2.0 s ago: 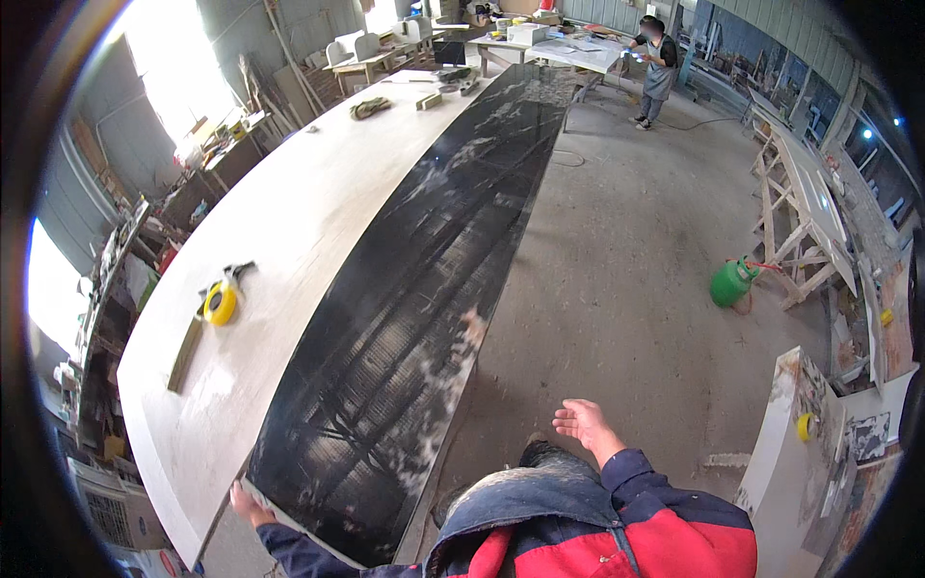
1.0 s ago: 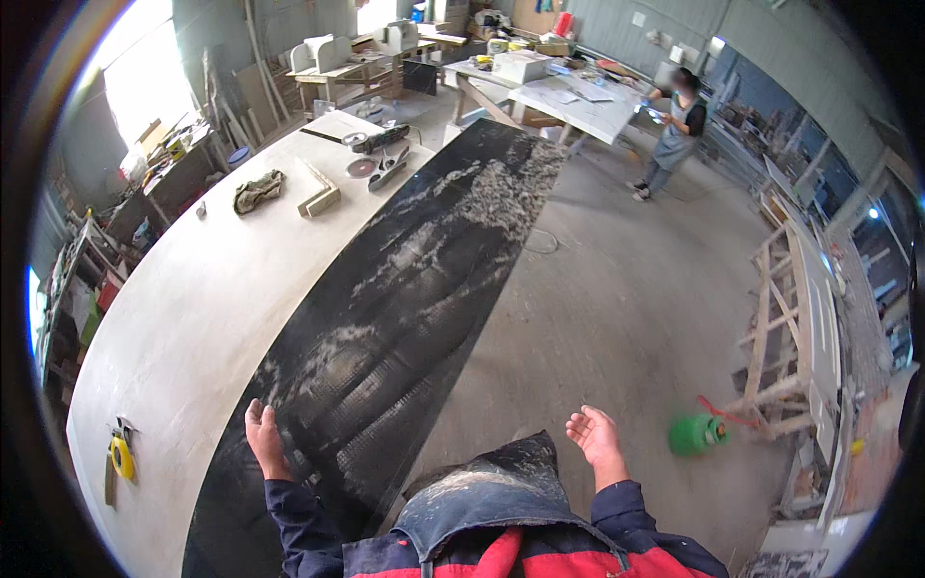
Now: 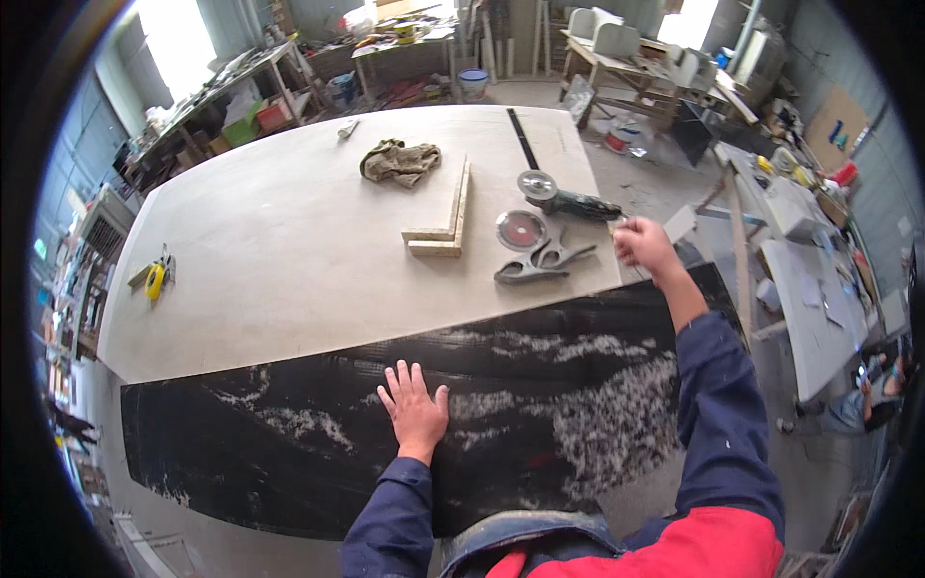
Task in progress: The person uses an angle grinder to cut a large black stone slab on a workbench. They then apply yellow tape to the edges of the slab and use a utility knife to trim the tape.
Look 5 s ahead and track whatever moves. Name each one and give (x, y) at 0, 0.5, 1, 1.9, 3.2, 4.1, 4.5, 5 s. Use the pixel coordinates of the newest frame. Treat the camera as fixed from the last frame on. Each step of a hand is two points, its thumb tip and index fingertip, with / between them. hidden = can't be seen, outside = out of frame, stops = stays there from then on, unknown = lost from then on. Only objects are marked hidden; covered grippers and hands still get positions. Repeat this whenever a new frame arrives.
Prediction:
long thin black strip: (523, 140) (523, 140) (550, 121) (455, 364) (494, 408) (495, 414) (504, 419) (498, 391)
metal spring clamp: (556, 257) (556, 257) (556, 257) (556, 257) (642, 265) (624, 283) (626, 281) (629, 278)
metal spring clamp: (525, 270) (525, 270) (525, 270) (525, 270) (525, 270) (525, 270) (525, 270) (563, 301)
left hand: (438, 391)/(408, 368) (435, 386)/(404, 363) (434, 380)/(403, 360) (468, 401)/(466, 385) (502, 421)/(501, 424) (503, 423)/(500, 425) (493, 416)/(490, 420) (503, 417)/(498, 416)
right hand: (613, 233)/(612, 231) (524, 162)/(539, 166) (556, 140)/(559, 150) (573, 350)/(560, 321) (665, 265)/(652, 256) (647, 271)/(625, 273) (536, 294)/(525, 263) (557, 338)/(544, 292)

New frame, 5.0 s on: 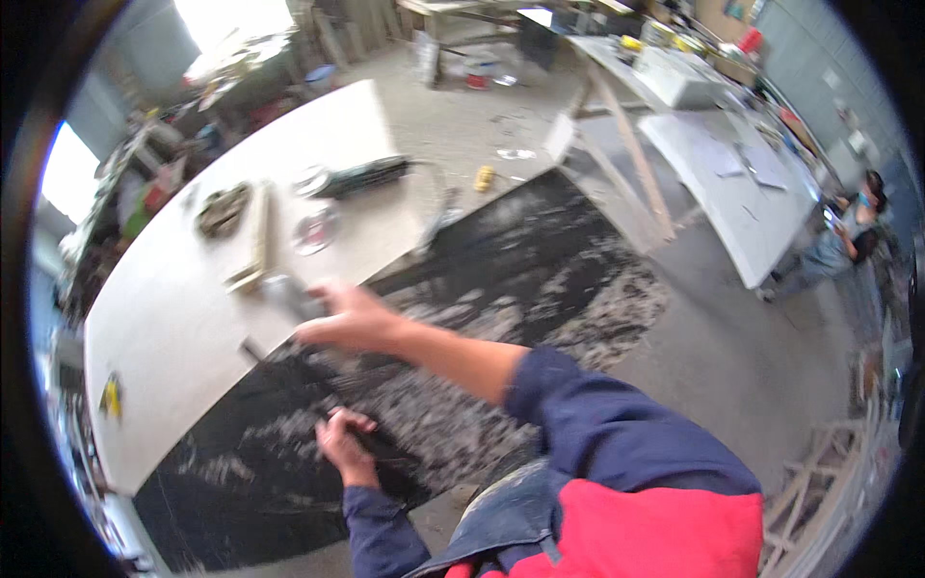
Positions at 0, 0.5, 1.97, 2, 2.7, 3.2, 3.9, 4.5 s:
long thin black strip: (308, 393) outside hidden hidden hidden hidden hidden (89, 423)
metal spring clamp: (293, 299) (296, 511) (158, 490) stops
left hand: (346, 413)/(341, 412) outside unknown
right hand: (301, 338)/(314, 286) (297, 512)/(299, 501) (143, 497)/(134, 476) (140, 493)/(132, 472) (167, 542)/(162, 534) (138, 546)/(137, 535) (120, 500)/(125, 501) (129, 502)/(133, 500)

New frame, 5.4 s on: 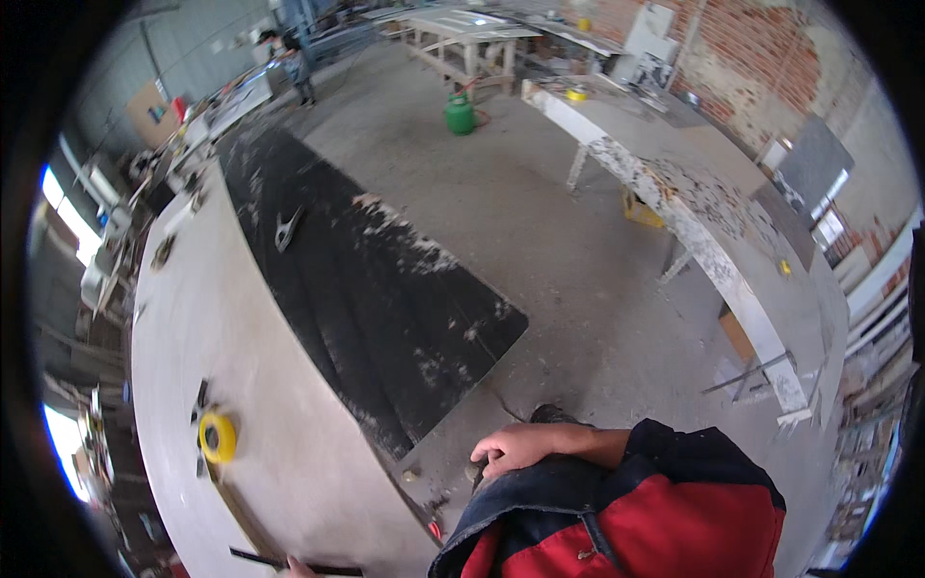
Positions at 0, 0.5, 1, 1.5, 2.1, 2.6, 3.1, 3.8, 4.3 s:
yellow tape roll: (575, 95) (575, 95) (575, 95) (575, 95) (577, 94) (566, 91) (518, 86) (540, 208) (518, 313)
utility knife: hidden hidden hidden (547, 79) (547, 79) (567, 54) (507, 71) (502, 186) (495, 279)
left hand: (284, 552)/(287, 560) (319, 461)/(297, 472) (434, 295)/(408, 296) (538, 134)/(530, 127) (584, 104)/(585, 101) (567, 100)/(568, 100) (527, 88)/(516, 87) (554, 223)/(536, 241) (526, 328)/(509, 341)
right hand: (489, 475)/(476, 458) (588, 356)/(572, 353) (610, 201)/(603, 204) (597, 104)/(597, 107) (554, 91)/(551, 90) (568, 65)/(568, 65) (520, 78)/(512, 80) (536, 192)/(515, 190) (526, 289)/(507, 281)

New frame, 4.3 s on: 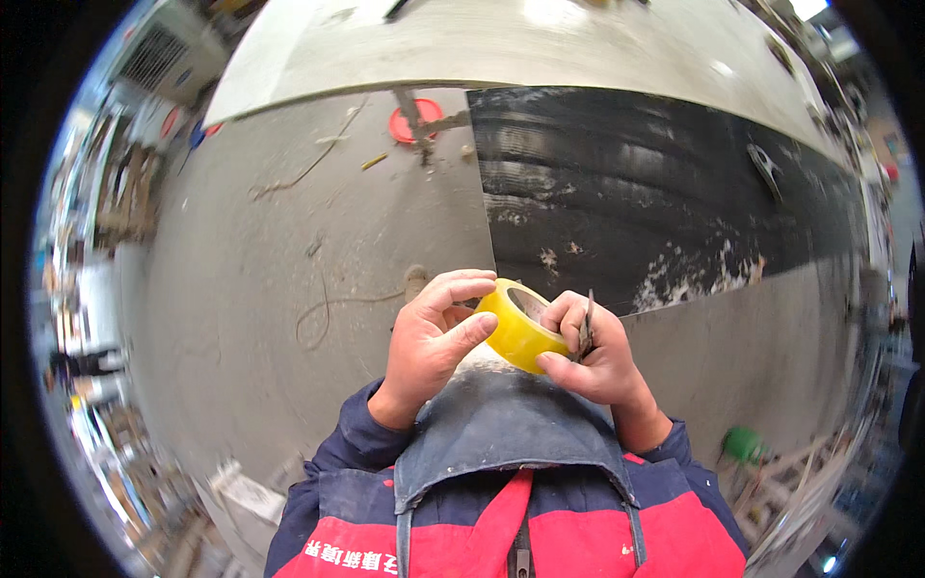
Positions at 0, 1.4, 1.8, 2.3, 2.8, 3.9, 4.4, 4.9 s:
yellow tape roll: (522, 327) (476, 502) (482, 389) (492, 345) (488, 332) (488, 327) stops
utility knife: (585, 327) (512, 512) (517, 390) (521, 339) (516, 317) (525, 300) stops
left hand: (492, 319)/(496, 290) (564, 239)/(559, 237) (527, 126)/(524, 128) (463, 112)/(457, 116) (466, 114)/(459, 118) stops
right hand: (544, 360)/(572, 345) (469, 509)/(491, 535) (475, 402)/(500, 430) (485, 354)/(509, 377) (481, 334)/(502, 361) (481, 332)/(504, 356) stops

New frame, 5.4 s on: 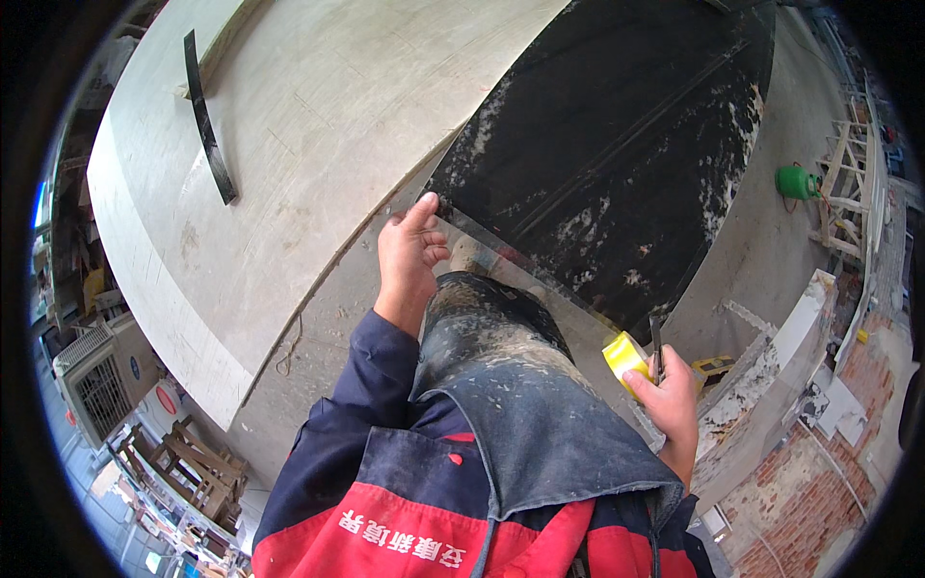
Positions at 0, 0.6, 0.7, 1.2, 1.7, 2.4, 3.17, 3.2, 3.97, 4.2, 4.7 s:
yellow tape roll: (629, 364) (628, 362) (628, 363) (628, 361) (630, 366) (650, 382) (658, 373) (657, 372) (653, 363) stops
utility knife: (656, 348) (658, 346) (657, 346) (654, 347) (665, 350) (704, 380) (680, 358) (679, 358) (672, 347) (671, 347) (667, 339)
left hand: (428, 197)/(429, 207) (502, 232)/(495, 249) (508, 240)/(502, 256) (456, 207)/(451, 220) (426, 214)/(426, 223) (432, 255)/(441, 196) unknown
right hand: (627, 377)/(654, 375) (629, 374)/(654, 372) (629, 374)/(654, 372) (624, 374)/(653, 372) (631, 380)/(656, 374) (660, 407)/(694, 396) (661, 379)/(677, 374) (659, 378)/(675, 374) (654, 367)/(669, 364) stops

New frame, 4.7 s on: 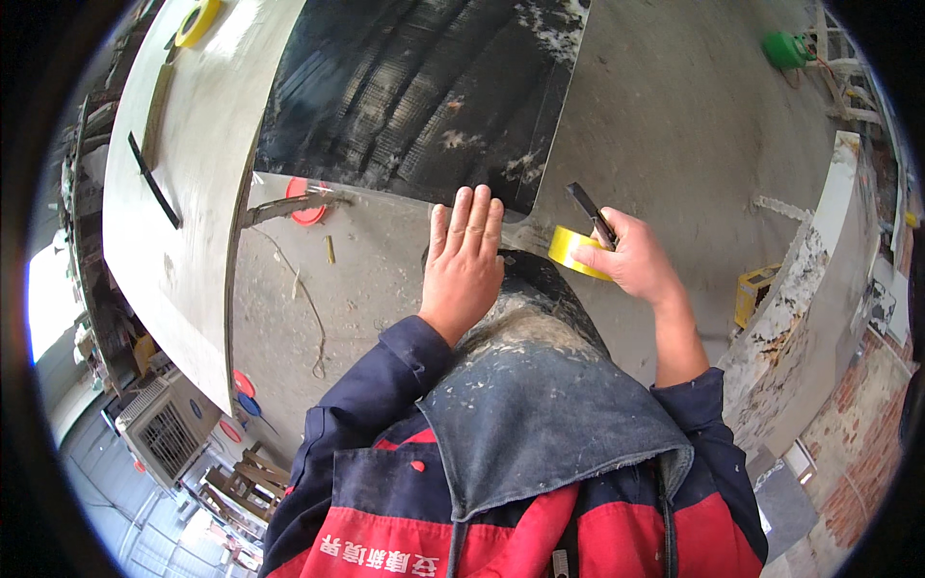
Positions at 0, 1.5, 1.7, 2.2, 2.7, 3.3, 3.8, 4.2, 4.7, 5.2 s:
yellow tape roll: (581, 253) (578, 251) (576, 251) (576, 246) (575, 245) (575, 246) (548, 288) (360, 352) (200, 289) (184, 228)
utility knife: (593, 214) (538, 179) (526, 191) (521, 195) (520, 196) (526, 182) (550, 131) (609, 217) (434, 259) (341, 253)
left hand: (496, 259)/(494, 201) (528, 221)/(543, 223) (529, 220)/(545, 222) (528, 217)/(548, 221) (528, 217)/(548, 221) (532, 218)/(552, 224) (520, 281)/(530, 277) (323, 359)/(319, 349) (201, 270)/(199, 261) (213, 200)/(208, 187)
right hand: (575, 253)/(609, 245) (587, 163)/(536, 174) (568, 159)/(520, 187) (547, 166)/(516, 189) (547, 167)/(516, 192) (548, 151)/(520, 176) (575, 127)/(538, 127) (632, 220)/(609, 217) (446, 287)/(429, 254) (337, 288)/(337, 273)

